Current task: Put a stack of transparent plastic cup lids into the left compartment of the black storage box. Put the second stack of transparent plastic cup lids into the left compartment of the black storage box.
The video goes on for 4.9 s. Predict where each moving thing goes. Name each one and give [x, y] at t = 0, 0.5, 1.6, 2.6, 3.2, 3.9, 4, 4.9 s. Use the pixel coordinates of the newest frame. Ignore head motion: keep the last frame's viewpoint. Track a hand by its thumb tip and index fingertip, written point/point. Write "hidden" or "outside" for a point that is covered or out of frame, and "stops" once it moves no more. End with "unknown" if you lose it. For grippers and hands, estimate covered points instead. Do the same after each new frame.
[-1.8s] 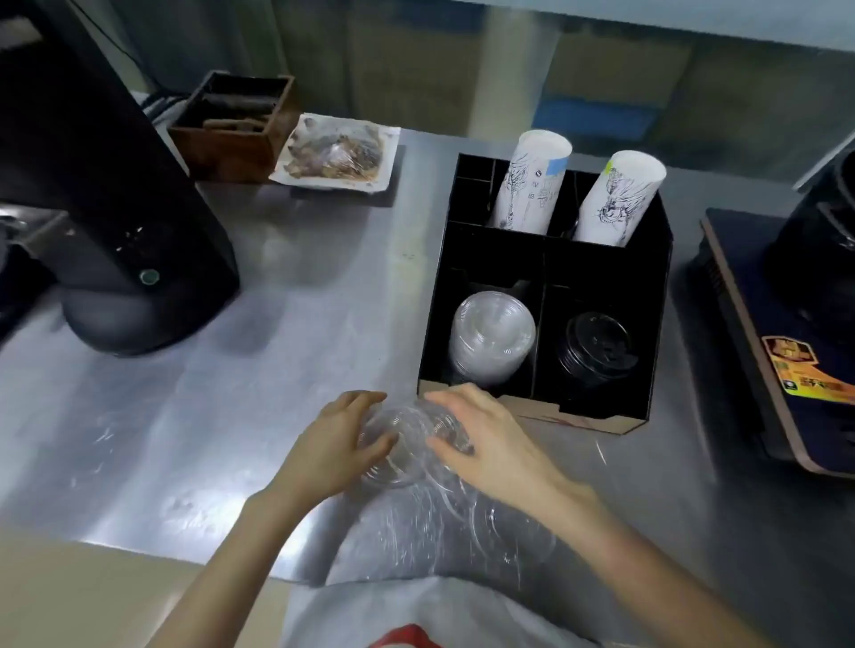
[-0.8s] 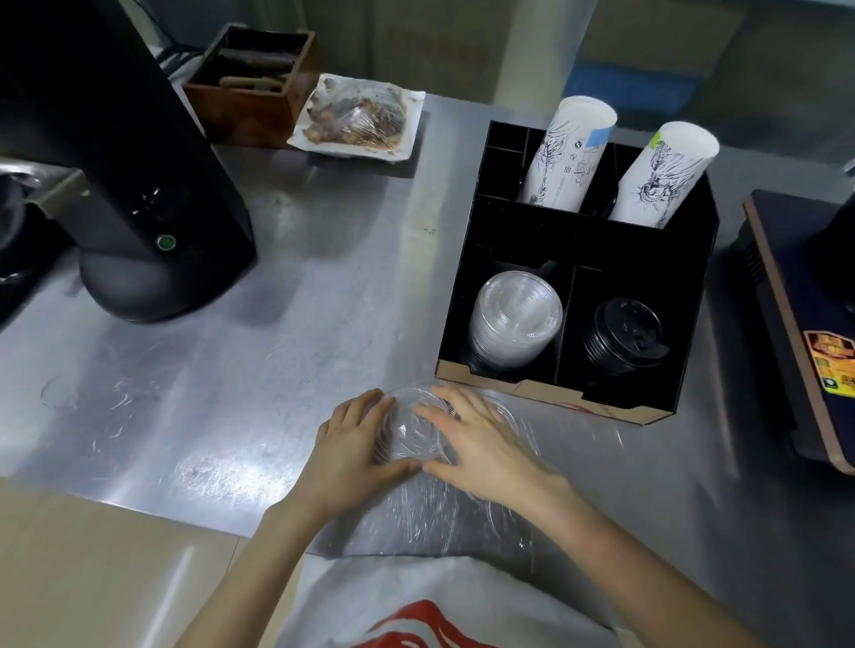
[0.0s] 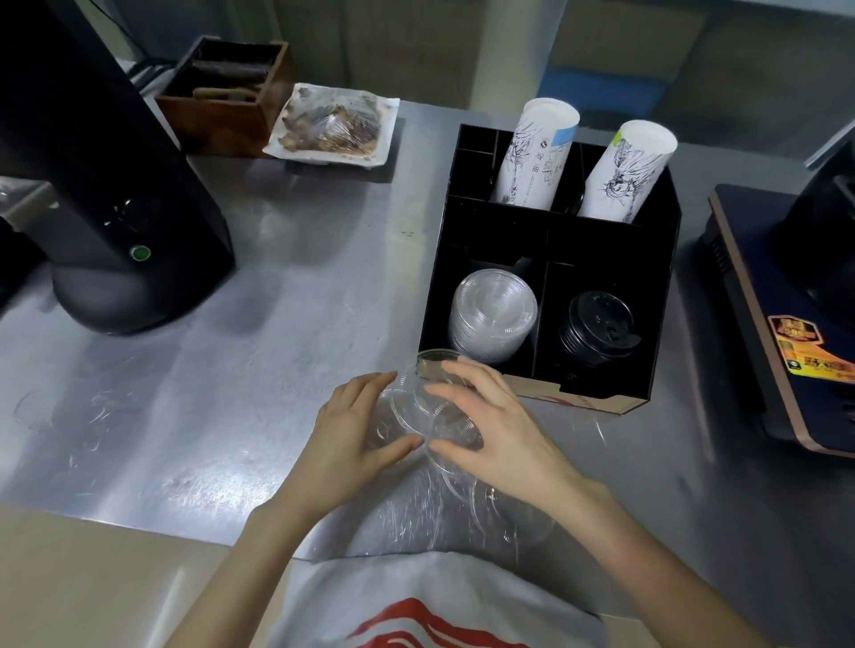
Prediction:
transparent plastic cup lid stack: [436, 394] [481, 357] [495, 300] stops
transparent plastic cup lid stack: [389, 425] [389, 425] [389, 425] [389, 425] [393, 427] [398, 416] [405, 411] [449, 369]
left hand: [425, 436]/[400, 368] [465, 390]/[445, 323] [480, 327]/[451, 283] [439, 346]/[416, 304] [408, 465]/[373, 403] [415, 455]/[388, 395] [416, 444]/[398, 394] [422, 372]/[426, 362]
right hand: [425, 436]/[422, 382] [473, 396]/[482, 326] [489, 330]/[497, 281] [463, 339]/[463, 292] [414, 447]/[409, 387] [420, 442]/[417, 396] [425, 434]/[423, 390] [483, 373]/[479, 357]

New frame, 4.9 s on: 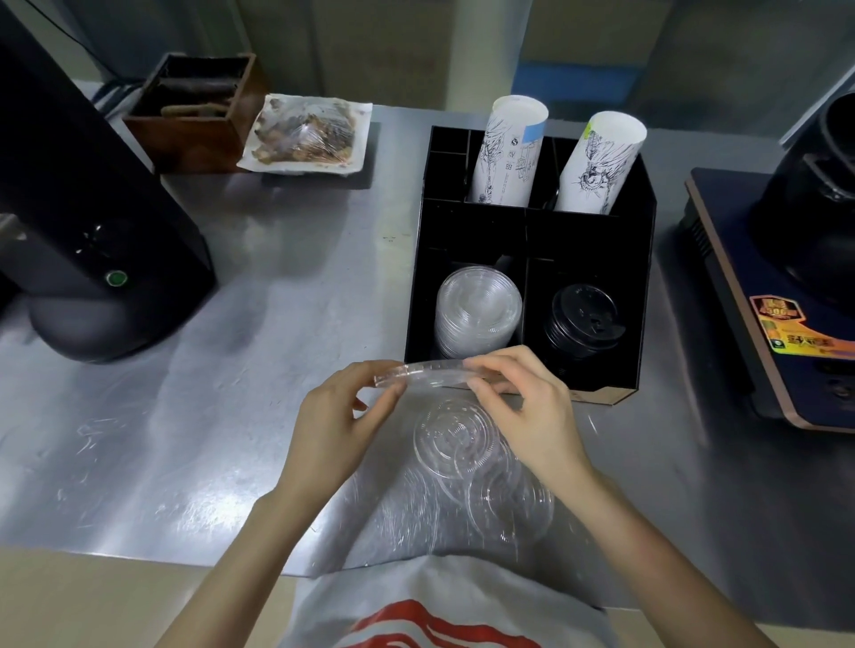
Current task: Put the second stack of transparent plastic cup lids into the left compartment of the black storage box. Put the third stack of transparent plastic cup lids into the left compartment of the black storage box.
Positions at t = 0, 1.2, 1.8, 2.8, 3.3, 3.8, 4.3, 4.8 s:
transparent plastic cup lid stack: [434, 374] [480, 301] stops
left hand: [405, 380]/[409, 369] [466, 313]/[442, 267] [468, 318]/[443, 271] [452, 348]/[446, 313] [456, 443]/[440, 389] [450, 474]/[434, 400] [447, 471]/[428, 406] [450, 465]/[436, 398]
right hand: [468, 377]/[463, 361] [519, 299]/[515, 284] [508, 303]/[515, 283] [513, 333]/[507, 311] [472, 431]/[478, 392] [458, 467]/[464, 403] [452, 466]/[450, 395] [457, 466]/[461, 387]

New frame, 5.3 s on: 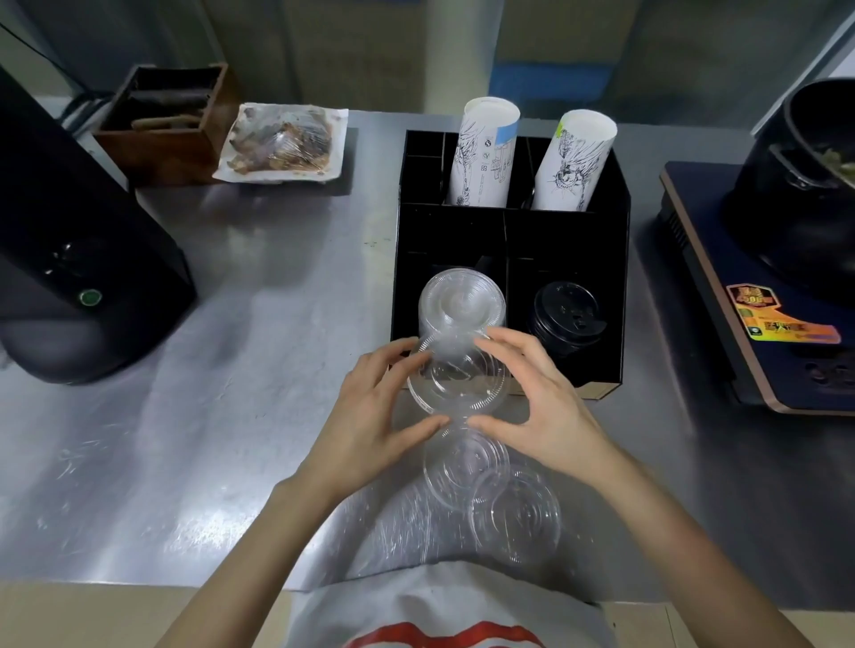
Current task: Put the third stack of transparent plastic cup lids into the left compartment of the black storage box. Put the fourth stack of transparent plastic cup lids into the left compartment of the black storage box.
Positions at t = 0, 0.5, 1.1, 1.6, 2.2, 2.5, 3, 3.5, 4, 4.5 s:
transparent plastic cup lid stack: [457, 375] [466, 310] [460, 307] stops
transparent plastic cup lid stack: [514, 516] [514, 516] [514, 516] [514, 516] [514, 516] [514, 516] [517, 514] [502, 478] [482, 444] [476, 426]
left hand: [455, 414]/[433, 348] [459, 344]/[439, 292] [449, 345]/[429, 301] [457, 340]/[435, 291] [473, 425]/[472, 374] [495, 511]/[493, 430] [492, 509]/[489, 448] [495, 495]/[481, 415] [493, 493]/[466, 395] [485, 473]/[458, 374]
right hand: [462, 420]/[466, 336] [470, 348]/[473, 285] [465, 336]/[463, 282] [468, 339]/[464, 282] [503, 404]/[496, 351] [516, 453]/[512, 405] [517, 475]/[515, 466] [514, 444]/[516, 434] [509, 421]/[503, 409] [503, 403]/[502, 383]

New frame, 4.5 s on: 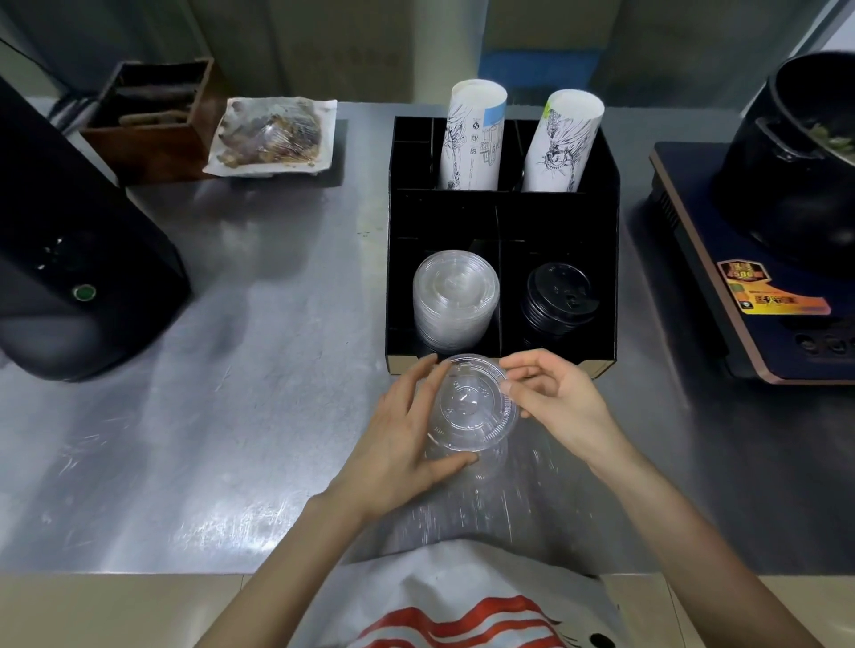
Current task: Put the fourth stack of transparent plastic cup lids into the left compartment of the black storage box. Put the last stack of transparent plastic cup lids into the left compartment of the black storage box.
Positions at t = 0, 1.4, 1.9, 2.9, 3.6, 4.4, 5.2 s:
transparent plastic cup lid stack: [472, 404] [456, 285] stops
transparent plastic cup lid stack: [468, 450] [468, 450] [468, 450] [468, 450] [466, 440] [465, 415] [469, 314]
left hand: [482, 449]/[453, 354] [462, 317]/[444, 272] [464, 327]/[446, 270] [453, 421]/[444, 370] [452, 477]/[432, 400] [435, 431]/[434, 380] [428, 312]/[433, 279]
right hand: [498, 381]/[497, 362] [490, 273]/[481, 256] [488, 275]/[483, 252] [490, 390]/[482, 362] [479, 452]/[495, 402] [493, 406]/[491, 376] [507, 291]/[499, 271]

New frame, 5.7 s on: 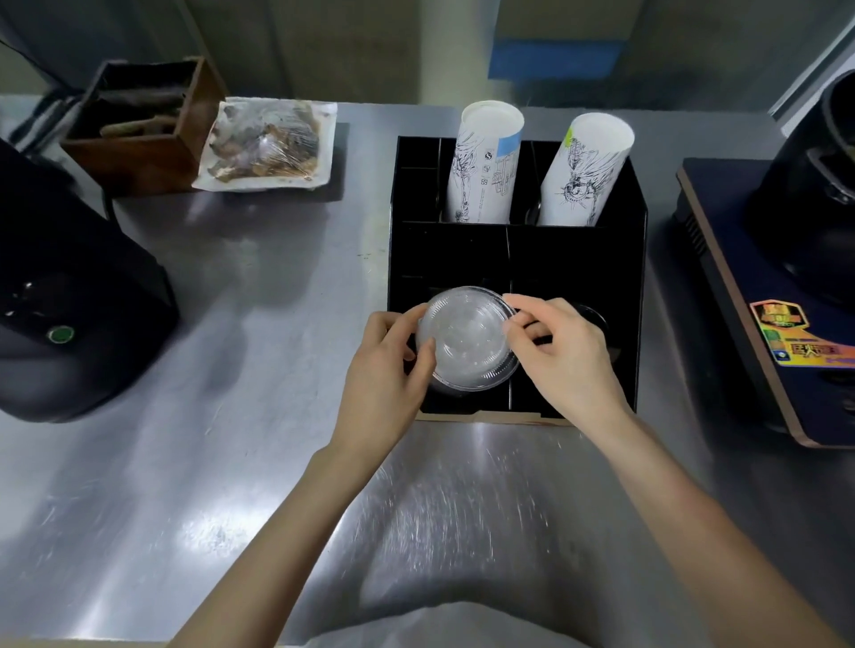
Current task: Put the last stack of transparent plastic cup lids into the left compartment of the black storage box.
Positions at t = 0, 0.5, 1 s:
right hand: [511, 319]/[500, 291] [500, 318]/[497, 284] [492, 325]/[491, 291]

